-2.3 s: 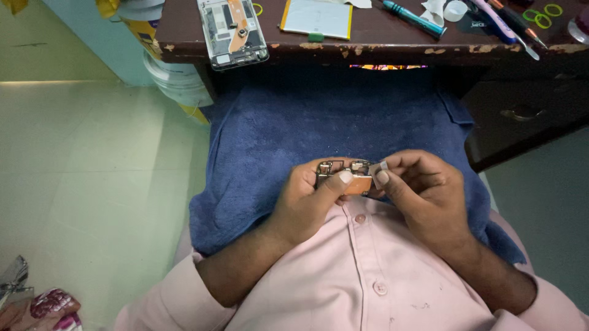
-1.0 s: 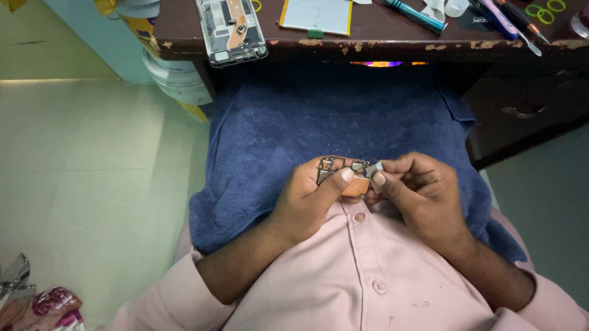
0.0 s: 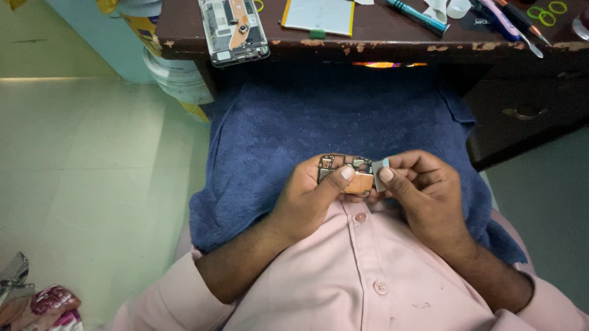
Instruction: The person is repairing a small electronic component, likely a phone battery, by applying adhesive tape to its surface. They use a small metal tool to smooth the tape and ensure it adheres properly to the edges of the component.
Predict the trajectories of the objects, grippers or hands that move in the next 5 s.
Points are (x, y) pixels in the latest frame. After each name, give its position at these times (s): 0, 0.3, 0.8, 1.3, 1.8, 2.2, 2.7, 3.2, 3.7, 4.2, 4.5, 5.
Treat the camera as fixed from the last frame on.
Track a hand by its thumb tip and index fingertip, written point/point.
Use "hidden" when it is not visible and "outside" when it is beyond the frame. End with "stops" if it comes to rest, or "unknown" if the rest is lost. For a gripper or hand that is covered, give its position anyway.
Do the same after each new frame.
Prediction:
phone circuit board with copper foil: (348, 177) (348, 177) (348, 177) (348, 177) (348, 179) (346, 179) (344, 173) (343, 170) (340, 167) (349, 176) (345, 175) (335, 174)
left hand: (348, 170)/(364, 170) (347, 169)/(362, 169) (348, 168)/(363, 168) (349, 170)/(364, 170) (349, 172)/(361, 179) (346, 171)/(359, 178) (345, 162)/(360, 167) (344, 163)/(353, 155) (345, 168)/(346, 137) (349, 177)/(345, 147) (346, 177)/(336, 151) (339, 168)/(337, 149)
right hand: (389, 171)/(382, 167) (390, 169)/(386, 164) (386, 172)/(383, 167) (385, 175)/(383, 169) (383, 179)/(379, 174) (381, 178)/(377, 176) (386, 171)/(380, 166) (387, 170)/(381, 171) (383, 173)/(381, 174) (385, 172)/(383, 170) (384, 173)/(378, 171) (378, 177)/(374, 177)

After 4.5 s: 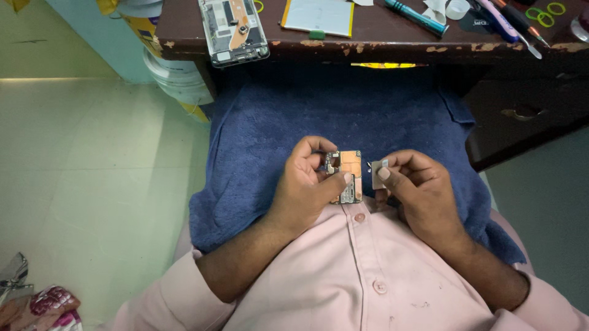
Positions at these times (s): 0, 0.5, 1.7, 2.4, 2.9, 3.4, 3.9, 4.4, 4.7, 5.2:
phone circuit board with copper foil: (345, 174) (335, 173) (337, 174) (336, 177) (351, 168) stops
small metal razor blade: (378, 174) (373, 179) (369, 178) (373, 178) (365, 177) stops
left hand: (346, 176)/(336, 150) (340, 167)/(337, 148) (346, 170)/(341, 155) (345, 176)/(349, 141) (348, 174)/(355, 143) (351, 169)/(365, 157) stops
right hand: (385, 172)/(379, 170) (378, 176)/(374, 176) (372, 177)/(372, 177) (378, 177)/(373, 174) (371, 179)/(367, 176) stops

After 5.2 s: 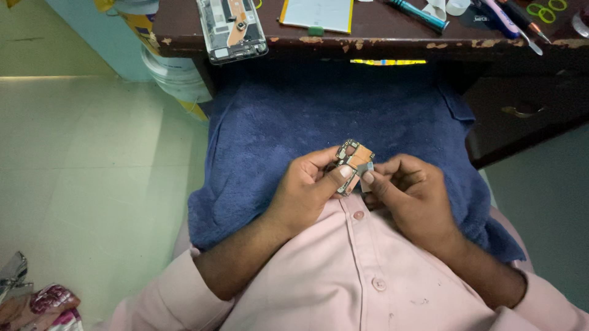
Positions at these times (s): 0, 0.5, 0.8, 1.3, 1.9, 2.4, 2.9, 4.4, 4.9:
small metal razor blade: (365, 176) (366, 176) (365, 176) (366, 174) (364, 175) (366, 177) (364, 176) (370, 171) (379, 168)

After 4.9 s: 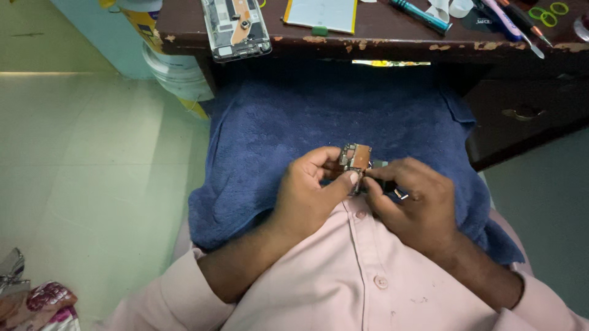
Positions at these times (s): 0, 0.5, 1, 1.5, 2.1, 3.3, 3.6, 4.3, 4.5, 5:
phone circuit board with copper foil: (354, 164) (360, 167) (357, 169) (343, 164) (351, 166) (337, 157) (323, 151) (337, 158) stops
small metal razor blade: (379, 165) (379, 165) (379, 165) (379, 165) (379, 165) (379, 165) (379, 165) (398, 158) (406, 143) (392, 155)
left hand: (356, 175)/(360, 160) (359, 180)/(362, 167) (355, 174)/(358, 163) (341, 164)/(346, 154) (350, 174)/(351, 164) (337, 161)/(338, 151) (322, 152)/(324, 143) (335, 160)/(339, 151) (336, 161)/(339, 150) (339, 166)/(336, 151)
right hand: (368, 183)/(371, 171) (363, 186)/(374, 181) (367, 189)/(374, 180) (369, 190)/(374, 181) (361, 192)/(366, 179) (360, 200)/(364, 188) (372, 191)/(379, 180) (418, 151)/(396, 147) (398, 158)/(397, 153) (387, 166)/(398, 153)

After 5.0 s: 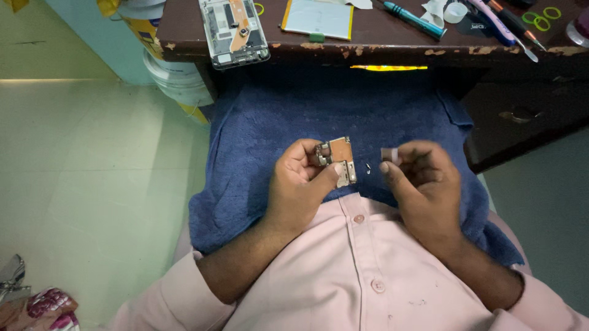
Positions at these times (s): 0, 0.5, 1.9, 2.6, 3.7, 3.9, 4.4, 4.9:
phone circuit board with copper foil: (337, 162) (345, 166) (347, 168) stops
small metal razor blade: (389, 155) (377, 169) (370, 175) stops
left hand: (337, 167)/(334, 153) (347, 173)/(344, 142) (352, 179)/(340, 168) (352, 178)/(338, 166) (357, 183)/(341, 176) (355, 182)/(341, 176) stops
right hand: (385, 167)/(395, 154) (381, 174)/(381, 167) (375, 182)/(377, 180) (375, 181)/(379, 181) (376, 181)/(388, 186) (380, 183)/(386, 183) stops

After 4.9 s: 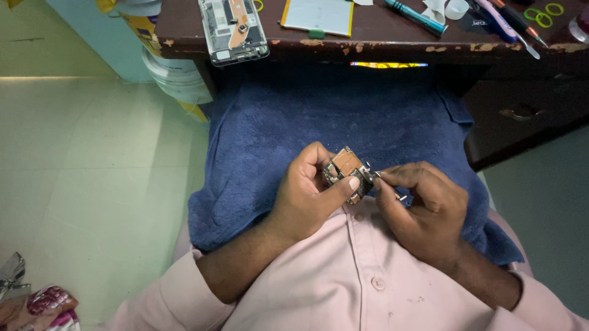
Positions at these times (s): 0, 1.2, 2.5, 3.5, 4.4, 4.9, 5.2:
phone circuit board with copper foil: (348, 172) (348, 171) (351, 170) (352, 170) (332, 159) (327, 158) (326, 159)
small metal razor blade: (374, 177) (371, 177) (373, 174) (374, 174) (386, 161) (392, 156) (397, 158)
left hand: (353, 181)/(339, 173) (354, 181)/(336, 173) (354, 179)/(338, 174) (356, 180)/(340, 176) (333, 162)/(323, 150) (328, 159)/(319, 143) (327, 159)/(319, 144)
right hand: (378, 180)/(385, 180) (377, 182)/(380, 181) (378, 178)/(381, 175) (379, 177)/(381, 176) (391, 165)/(391, 160) (396, 158)/(396, 154) (402, 161)/(405, 152)

